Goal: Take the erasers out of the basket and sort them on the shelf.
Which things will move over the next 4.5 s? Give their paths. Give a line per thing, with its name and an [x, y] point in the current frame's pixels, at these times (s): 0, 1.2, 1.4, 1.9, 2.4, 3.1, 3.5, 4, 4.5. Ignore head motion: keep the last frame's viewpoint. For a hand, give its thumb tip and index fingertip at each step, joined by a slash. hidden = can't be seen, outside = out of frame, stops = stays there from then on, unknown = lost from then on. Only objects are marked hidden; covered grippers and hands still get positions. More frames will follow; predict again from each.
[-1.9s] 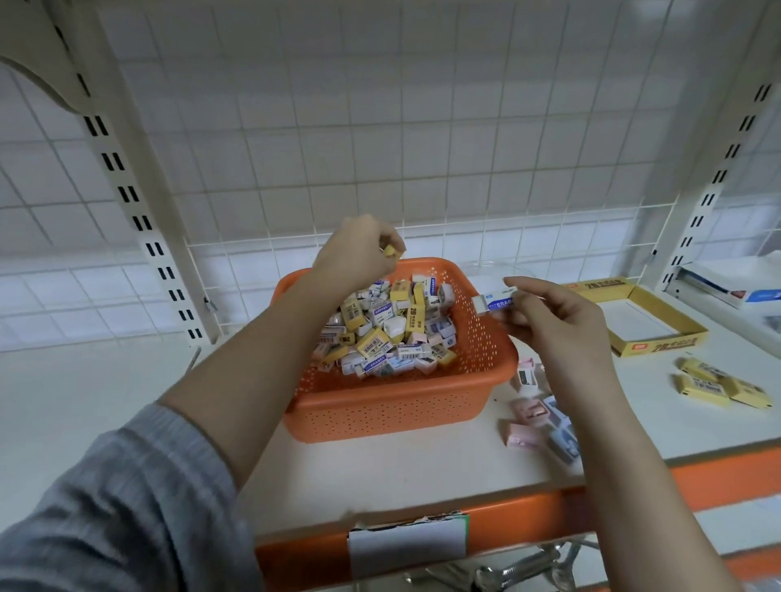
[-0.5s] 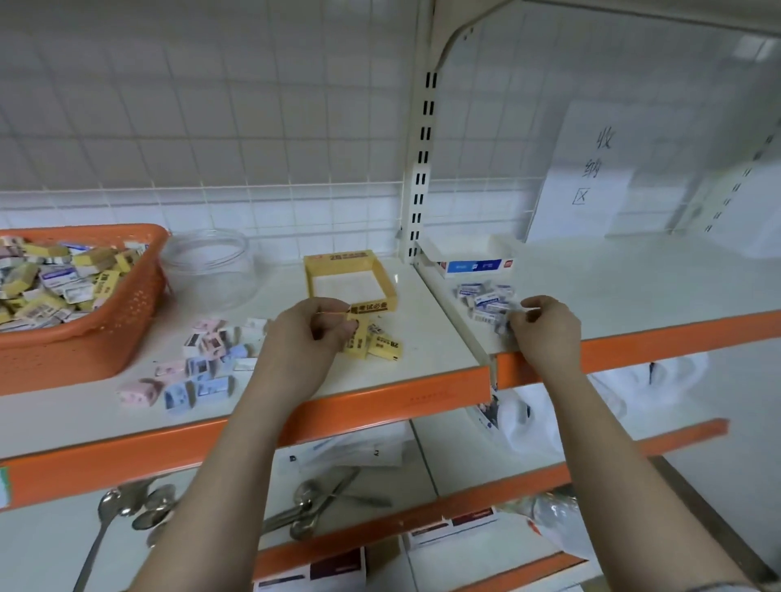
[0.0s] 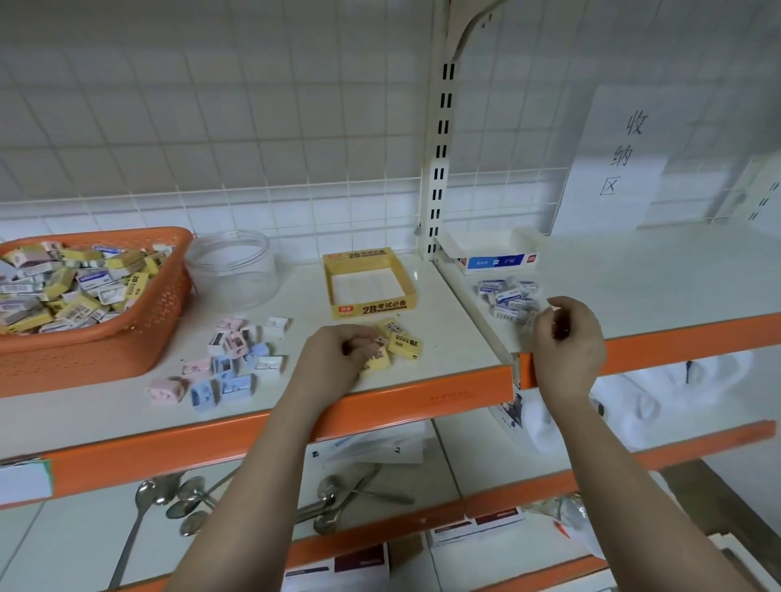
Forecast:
yellow eraser: hidden [31, 259] [31, 259] [51, 255] outside outside [80, 253] [385, 311] [420, 335]
yellow eraser: hidden hidden hidden outside [28, 250] outside [49, 254] [245, 317] [286, 314]
left hand: [373, 342]/[383, 332] outside outside outside [13, 258]/[43, 240] outside [34, 251]/[50, 242] [228, 309]/[241, 292] [279, 315]/[286, 296]
right hand: [551, 312]/[548, 302] [102, 249]/[105, 247] [116, 261]/[120, 240] [115, 262]/[121, 246] [55, 222]/[73, 257] [79, 212]/[108, 257] [178, 231]/[173, 260] [397, 295]/[407, 295] [434, 323]/[438, 321]

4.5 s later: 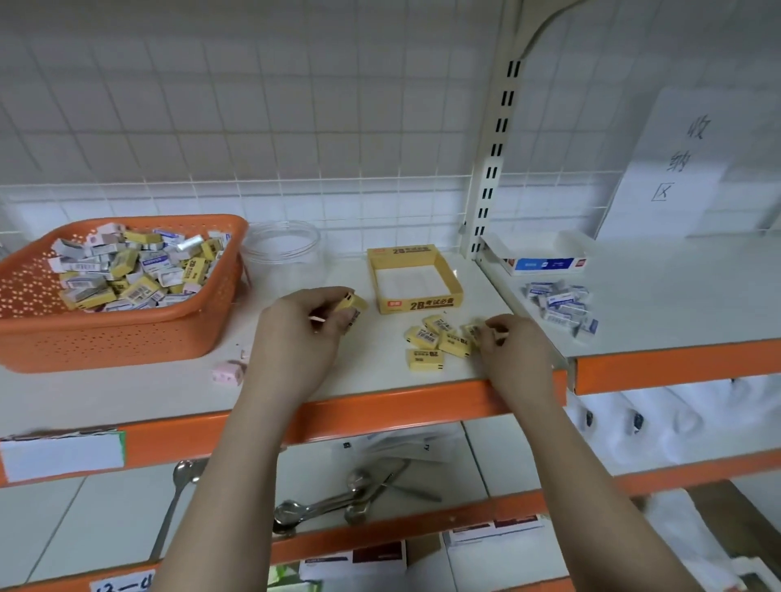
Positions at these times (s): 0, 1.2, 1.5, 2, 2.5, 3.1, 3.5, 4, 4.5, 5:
yellow eraser: [349, 305] [395, 322] [404, 326] stops
white and blue eraser: hidden hidden hidden hidden hidden [142, 244] [159, 221] [324, 243] [514, 299] [586, 311]
small pink eraser: hidden hidden hidden [50, 226] [50, 226] [61, 218] [69, 212] [169, 278] [298, 329] [394, 328]
left hand: [345, 305]/[351, 287] [295, 251]/[309, 246] [107, 242]/[127, 241] [13, 250]/[41, 244] [48, 229]/[72, 227] [126, 228]/[126, 227] [98, 210]/[105, 215] [198, 272]/[203, 267] [319, 325]/[320, 317] [408, 330]/[411, 321]
right hand: [486, 322]/[489, 321] [428, 302]/[422, 293] [244, 229]/[232, 221] [171, 257]/[175, 239] [168, 213]/[168, 219] [163, 240]/[135, 227] [162, 234]/[154, 209] [329, 253]/[325, 233] [511, 296]/[517, 301] [596, 316]/[604, 312]

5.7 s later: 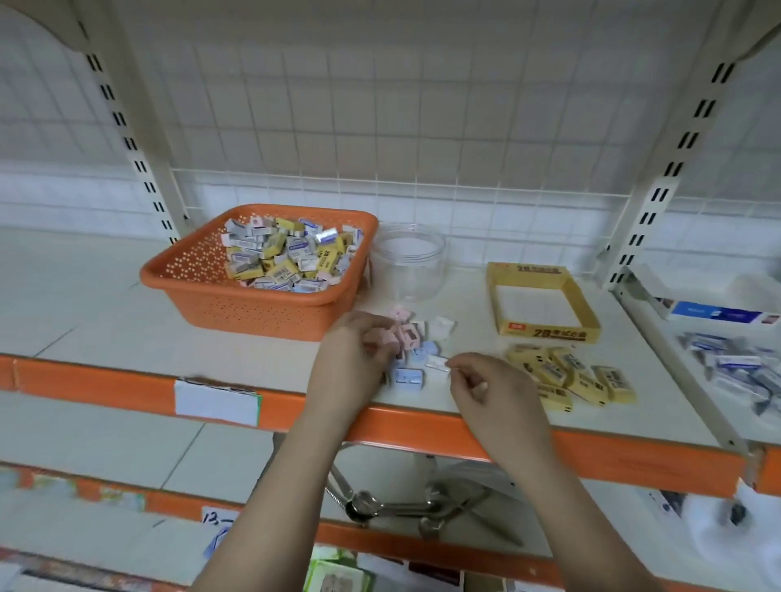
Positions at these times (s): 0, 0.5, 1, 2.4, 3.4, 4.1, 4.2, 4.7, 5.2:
yellow eraser: hidden hidden hidden [288, 204] [605, 318] [594, 405] stops
small pink eraser: hidden hidden [213, 211] hidden [412, 292] [445, 322] [428, 320] [403, 321] hidden
left hand: [392, 341]/[393, 321] [276, 240]/[286, 237] [201, 222]/[216, 224] [273, 221]/[271, 219] [425, 299]/[434, 284] [456, 335]/[463, 312] [436, 330]/[443, 312] [388, 313]/[396, 302] [221, 238]/[236, 237]
right hand: [454, 372]/[444, 364] [406, 325]/[399, 320] [285, 208]/[289, 210] [298, 210]/[285, 214] [611, 314]/[607, 309] [603, 392]/[597, 384] [602, 369]/[597, 361] [467, 259]/[456, 267] [325, 223]/[319, 223]

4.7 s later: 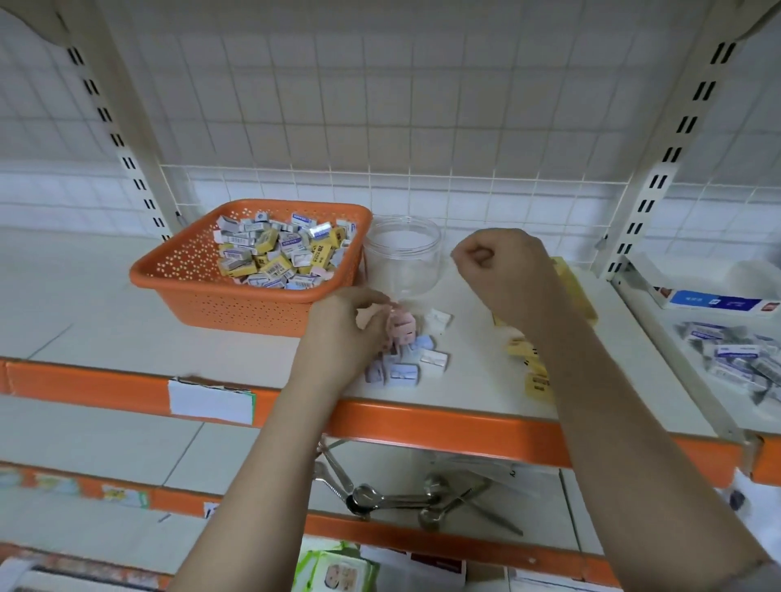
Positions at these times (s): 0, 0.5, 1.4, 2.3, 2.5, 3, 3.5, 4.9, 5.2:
yellow eraser: hidden hidden [326, 208] [349, 221] [418, 239] [624, 321] [592, 353] hidden hidden
white and blue eraser: hidden hidden hidden [269, 212] [297, 232] [483, 310] [544, 322] hidden hidden
left hand: [382, 308]/[390, 297] [209, 236]/[225, 234] [248, 214]/[264, 211] [259, 204]/[276, 189] [290, 222]/[306, 208] [473, 304]/[488, 285] [534, 309]/[550, 299] [690, 295]/[699, 301] [469, 250]/[483, 258]
right hand: [460, 253]/[449, 260] [318, 217]/[312, 218] [339, 199]/[330, 200] [359, 231]/[354, 211] [429, 244]/[428, 225] [630, 314]/[627, 300] [608, 335]/[608, 339] outside [604, 328]/[587, 318]

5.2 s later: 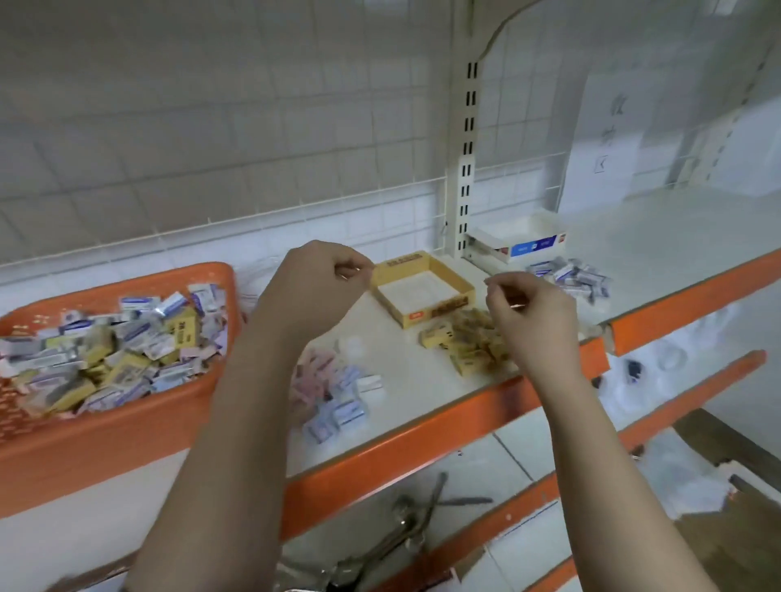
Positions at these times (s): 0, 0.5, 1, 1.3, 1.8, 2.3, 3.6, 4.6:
yellow eraser: [184, 330] [184, 330] [176, 324] [171, 315] [170, 316] [266, 301] [500, 322] hidden
yellow eraser: hidden hidden [57, 353] [57, 353] [62, 335] [70, 311] [434, 304] hidden
left hand: [366, 265]/[380, 268] [20, 372]/[46, 358] outside/[20, 368] [49, 343]/[65, 328] [112, 343]/[103, 311] [104, 298]/[124, 327] [423, 306]/[429, 300] [122, 327]/[146, 322]
right hand: [496, 290]/[480, 287] [180, 290]/[179, 298] [173, 330]/[174, 314] [164, 307]/[169, 295] [177, 299]/[175, 291] [275, 289]/[280, 275] [549, 291]/[541, 284] [264, 293]/[237, 291]

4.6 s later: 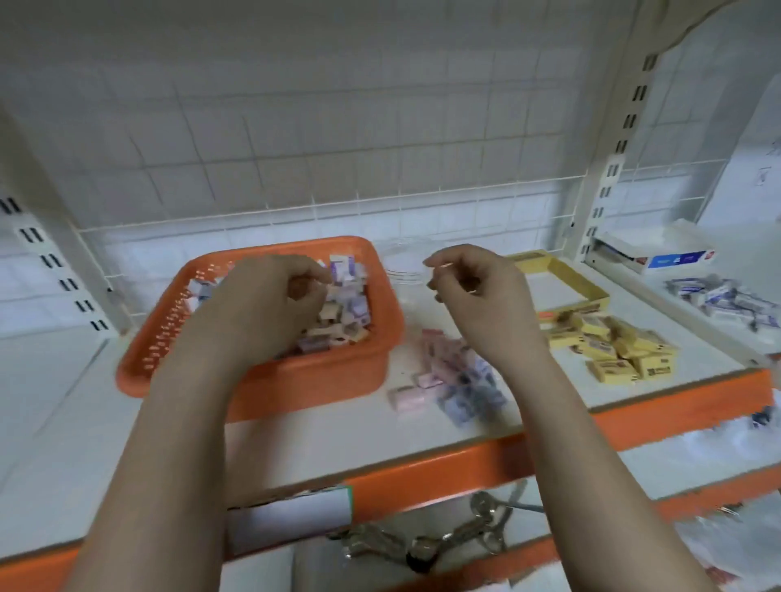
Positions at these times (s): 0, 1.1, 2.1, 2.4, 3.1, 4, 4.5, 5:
white and blue eraser: hidden hidden [341, 249] [476, 212] outside outside outside hidden
white and blue eraser: hidden hidden [266, 263] [351, 272] [752, 311] [737, 289] hidden hidden
left hand: [321, 285]/[339, 284] [186, 306]/[210, 300] [260, 269]/[274, 251] [342, 264]/[356, 252] [758, 314]/[745, 293] [740, 270]/[734, 276] [511, 234]/[512, 237] [238, 298]/[256, 292]
right hand: [442, 271]/[422, 266] [298, 280]/[288, 272] [349, 260]/[346, 251] [486, 219]/[480, 222] outside outside [634, 236]/[620, 249] [344, 245]/[342, 251]

